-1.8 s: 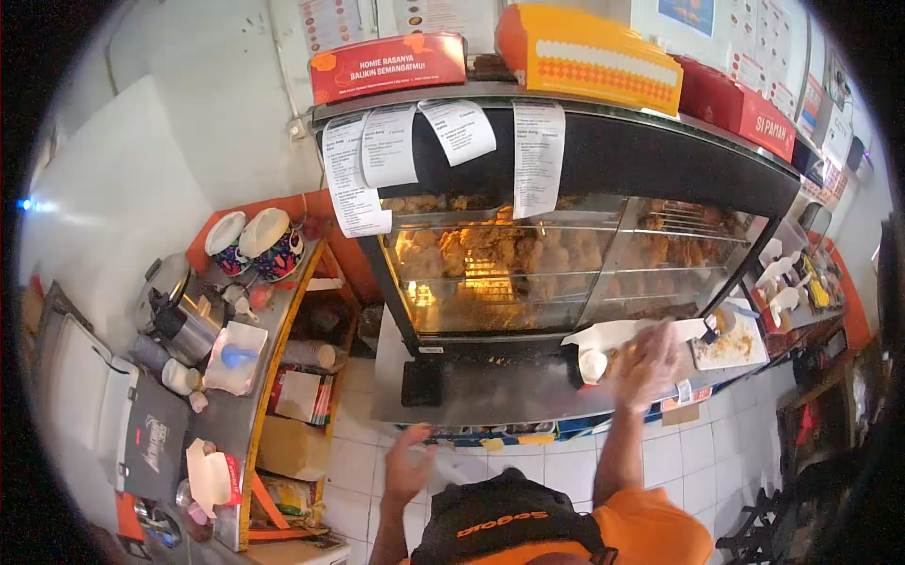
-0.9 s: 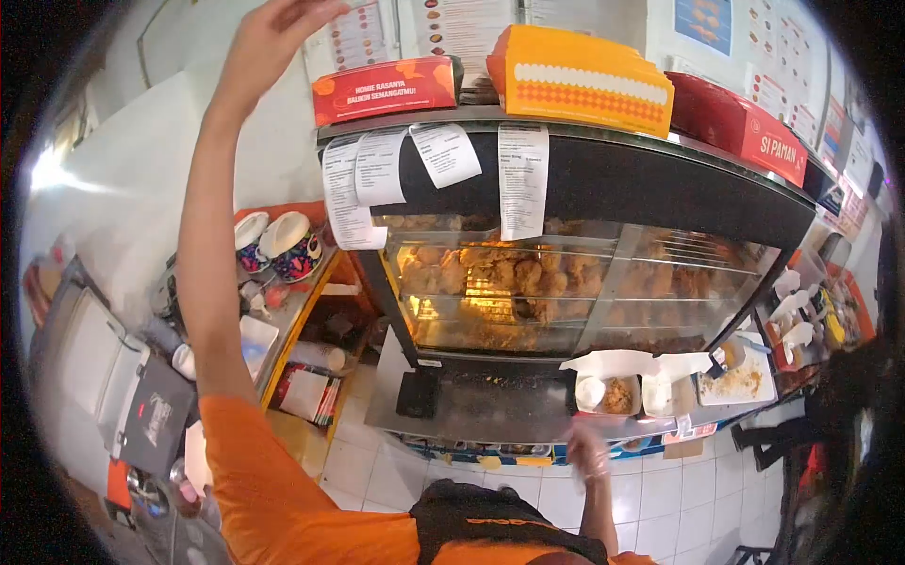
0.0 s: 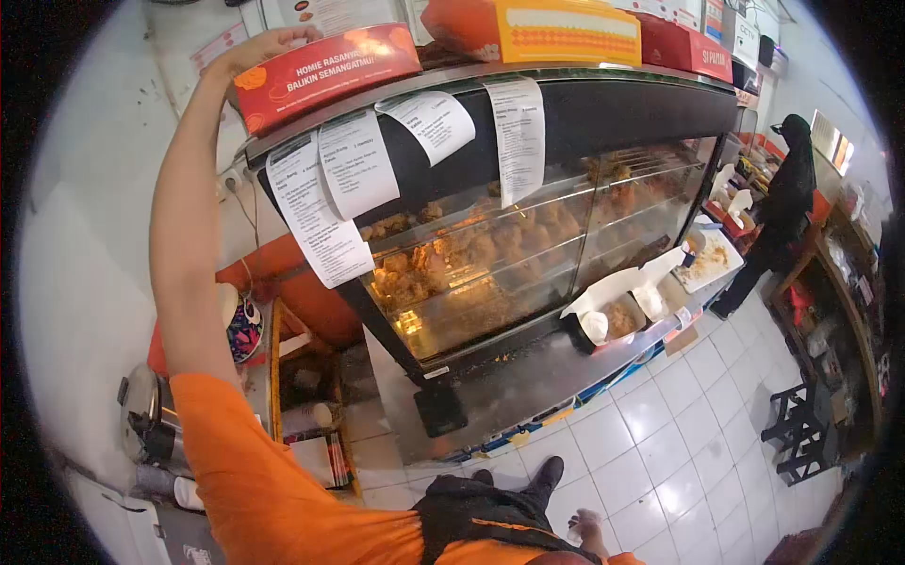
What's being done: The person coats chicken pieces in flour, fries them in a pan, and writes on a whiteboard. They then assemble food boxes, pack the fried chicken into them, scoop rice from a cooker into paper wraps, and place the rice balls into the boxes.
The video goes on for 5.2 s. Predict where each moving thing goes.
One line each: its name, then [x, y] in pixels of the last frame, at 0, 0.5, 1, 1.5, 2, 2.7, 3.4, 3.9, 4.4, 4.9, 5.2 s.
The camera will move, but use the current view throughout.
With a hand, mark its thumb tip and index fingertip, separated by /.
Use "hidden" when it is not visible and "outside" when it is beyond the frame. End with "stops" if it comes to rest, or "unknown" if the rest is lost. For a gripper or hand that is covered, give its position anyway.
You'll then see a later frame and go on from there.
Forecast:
stack of flat food boxes: hidden hidden hidden hidden hidden hidden [387, 564] [263, 469] [237, 492] stops
red and green food box: hidden hidden hidden hidden hidden hidden hidden outside [273, 555] [326, 527] [430, 514]
left hand: [307, 53]/[324, 49] [303, 54]/[323, 56] [307, 53]/[317, 60] [309, 64]/[317, 53] [294, 77]/[305, 58] [66, 188]/[69, 142] outside outside outside outside outside/[420, 564]
right hand: [578, 508]/[575, 510] [575, 510]/[573, 511] [578, 505]/[575, 505] [573, 507]/[571, 508] [574, 505]/[570, 506] [558, 457]/[558, 452] [379, 558]/[362, 535] [263, 467]/[267, 448] [249, 490]/[254, 480] outside/[309, 557] outside/[435, 558]

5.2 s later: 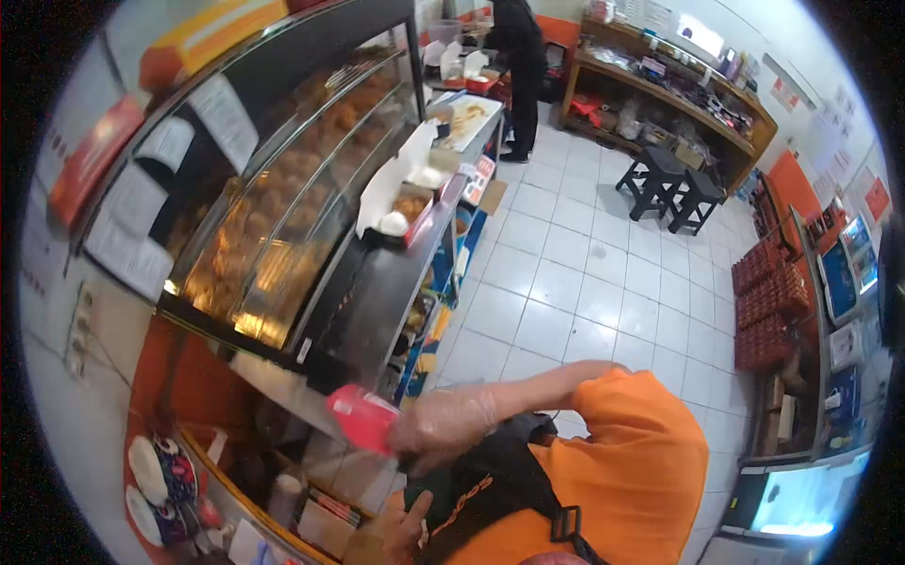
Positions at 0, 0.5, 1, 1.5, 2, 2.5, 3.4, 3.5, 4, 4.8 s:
red and green food box: [385, 438] [415, 349] [375, 338] [354, 344] [375, 281] [362, 272] stops
left hand: [428, 497]/[427, 488] [449, 387]/[448, 384] [332, 364]/[364, 352] [343, 337]/[350, 333] [409, 320]/[412, 303] [381, 330]/[366, 312] outside outside outside outside
right hand: [422, 472]/[407, 453] [477, 367]/[435, 346] [441, 356]/[414, 341] [441, 356]/[415, 349] [436, 304]/[426, 244] [423, 339]/[421, 336] [280, 410]/[267, 384] [278, 415]/[262, 390] [340, 538]/[327, 533] [340, 503]/[327, 493]

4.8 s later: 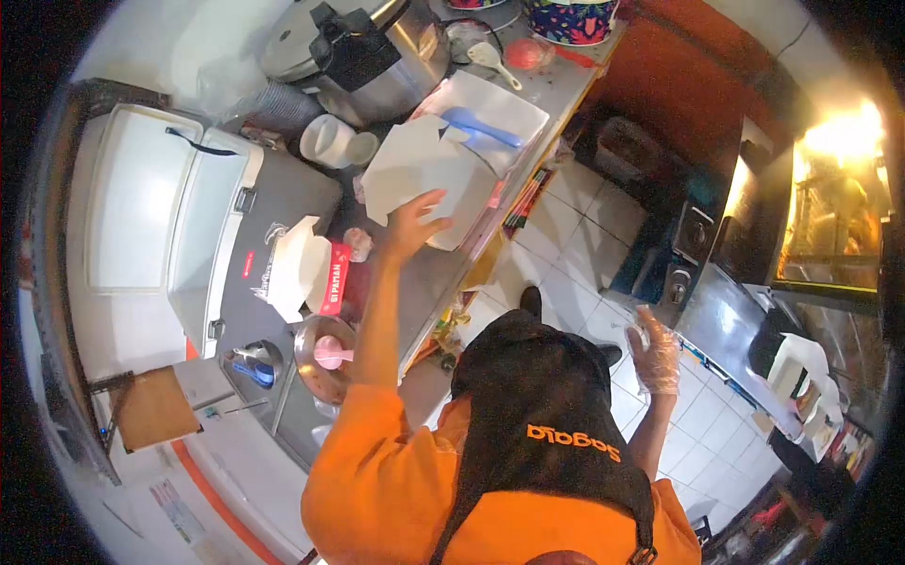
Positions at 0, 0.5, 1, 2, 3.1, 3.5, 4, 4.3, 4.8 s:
red and green food box: hidden [430, 175] [585, 291] [722, 463] [742, 445] [737, 444] [751, 323] [759, 323] [759, 323]
left hand: [453, 224]/[442, 193] [468, 205]/[469, 196] [562, 397]/[573, 370] [694, 514]/[688, 501] [747, 469]/[753, 452] [753, 472]/[752, 461] [725, 359]/[739, 355] [692, 353]/[708, 339] [461, 214]/[446, 201]
right hand: [632, 332]/[642, 312] [619, 337]/[629, 319] [682, 365]/[704, 323] [710, 511]/[722, 497] [726, 505]/[732, 507] [723, 477]/[761, 477] [714, 449]/[722, 423] [702, 420]/[704, 395] [666, 403]/[677, 383]

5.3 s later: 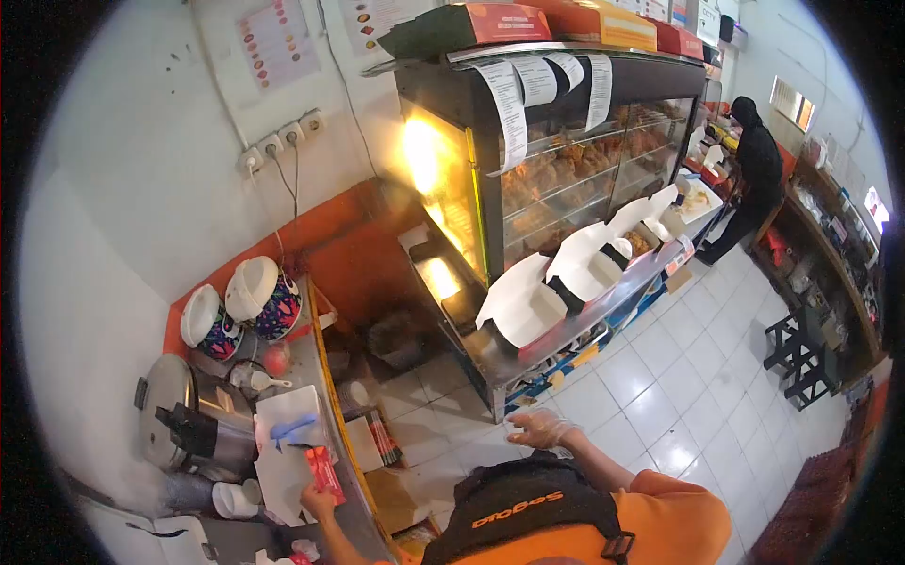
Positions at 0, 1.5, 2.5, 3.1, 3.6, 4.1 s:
red and green food box: [304, 477] [576, 401] [608, 396] [568, 382] [560, 395] [567, 382]
left hand: [320, 487]/[317, 486] [621, 454]/[615, 444] [630, 413]/[622, 415] [552, 418]/[551, 390] [572, 397]/[561, 384] [606, 389]/[599, 388]
right hand: [509, 439]/[510, 419] [625, 398]/[601, 389] [648, 377]/[628, 378] [641, 398]/[639, 388] [619, 395]/[603, 396] [615, 400]/[610, 322]

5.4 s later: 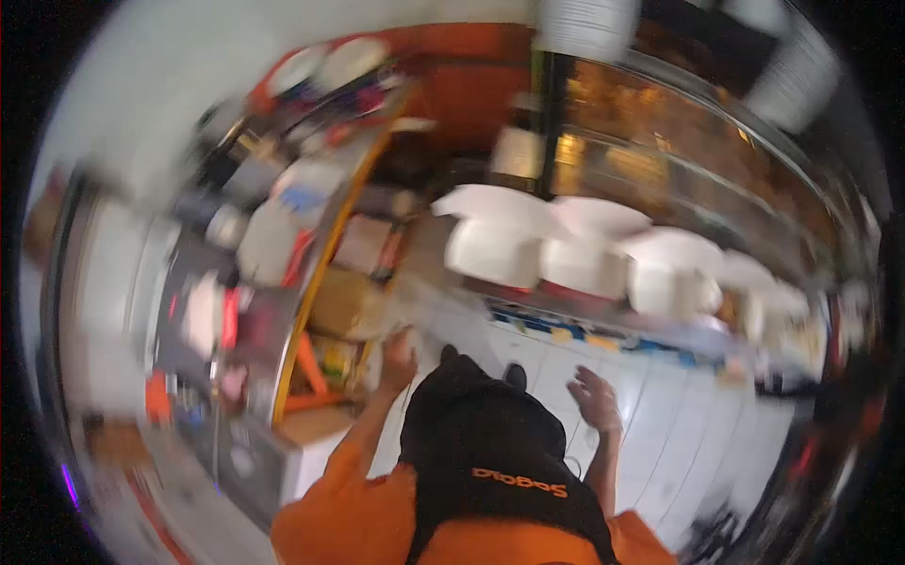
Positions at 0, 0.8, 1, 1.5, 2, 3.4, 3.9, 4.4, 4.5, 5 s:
red and green food box: hidden [264, 245] [233, 249] [285, 291] [356, 360] [487, 426] [415, 384] [456, 397] [462, 394] [495, 400]
left hand: [412, 351]/[410, 327] [282, 258]/[274, 247] [246, 260]/[237, 255] [254, 331]/[265, 318] [339, 412]/[352, 394] [446, 437]/[460, 401] [352, 413]/[367, 382] [422, 408]/[430, 385] [436, 405]/[438, 382] [466, 408]/[484, 397]
right hand: [571, 386]/[580, 371] [329, 330]/[350, 308] [317, 332]/[332, 314] [272, 286]/[289, 254] [350, 371]/[349, 333] [512, 451]/[546, 399] [451, 465]/[447, 457] [489, 457]/[460, 446] [493, 458]/[465, 446] [493, 443]/[498, 421]

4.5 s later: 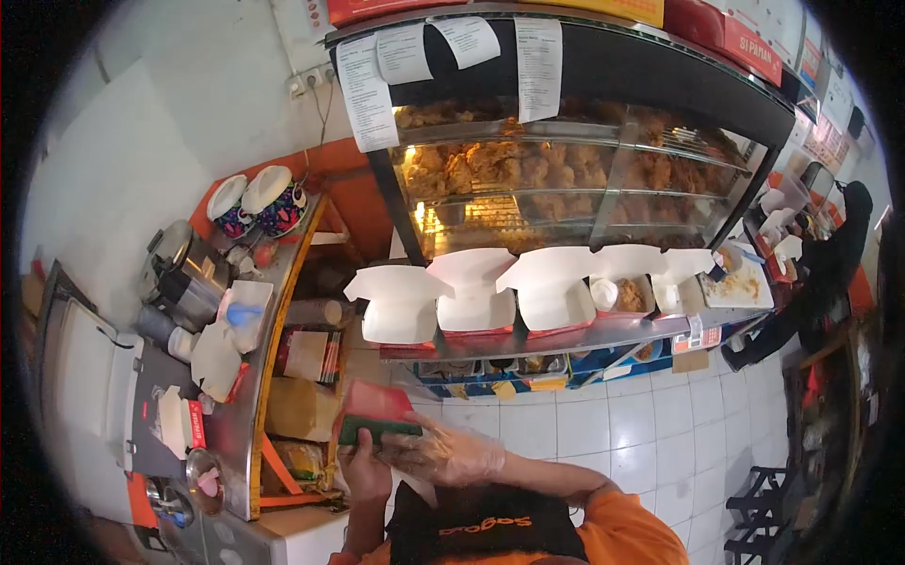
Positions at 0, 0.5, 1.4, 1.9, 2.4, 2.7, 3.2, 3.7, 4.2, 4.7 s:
red and green food box: [397, 305] [397, 305] [401, 309] [421, 320] [422, 307] stops
red and green food box: [379, 417] [411, 420] [277, 269] [319, 328] [343, 342] [348, 340] [359, 322] [352, 323] [350, 321] [361, 328]
left hand: [361, 431]/[362, 415] [392, 434]/[406, 425] [265, 318]/[272, 311] [300, 353]/[308, 348] [328, 361]/[335, 358] [340, 360]/[347, 355] [346, 342]/[357, 336] [335, 343]/[347, 338] [348, 359]/[361, 342] [384, 353]/[391, 335]
right hand: [421, 468]/[390, 457] [419, 457]/[412, 431] [432, 337]/[442, 355] [459, 335]/[462, 347] [624, 340]/[619, 345] [668, 317]/[665, 324] [687, 313]/[683, 325] [630, 385]/[622, 388] [661, 341]/[653, 345] [675, 347]/[674, 347]

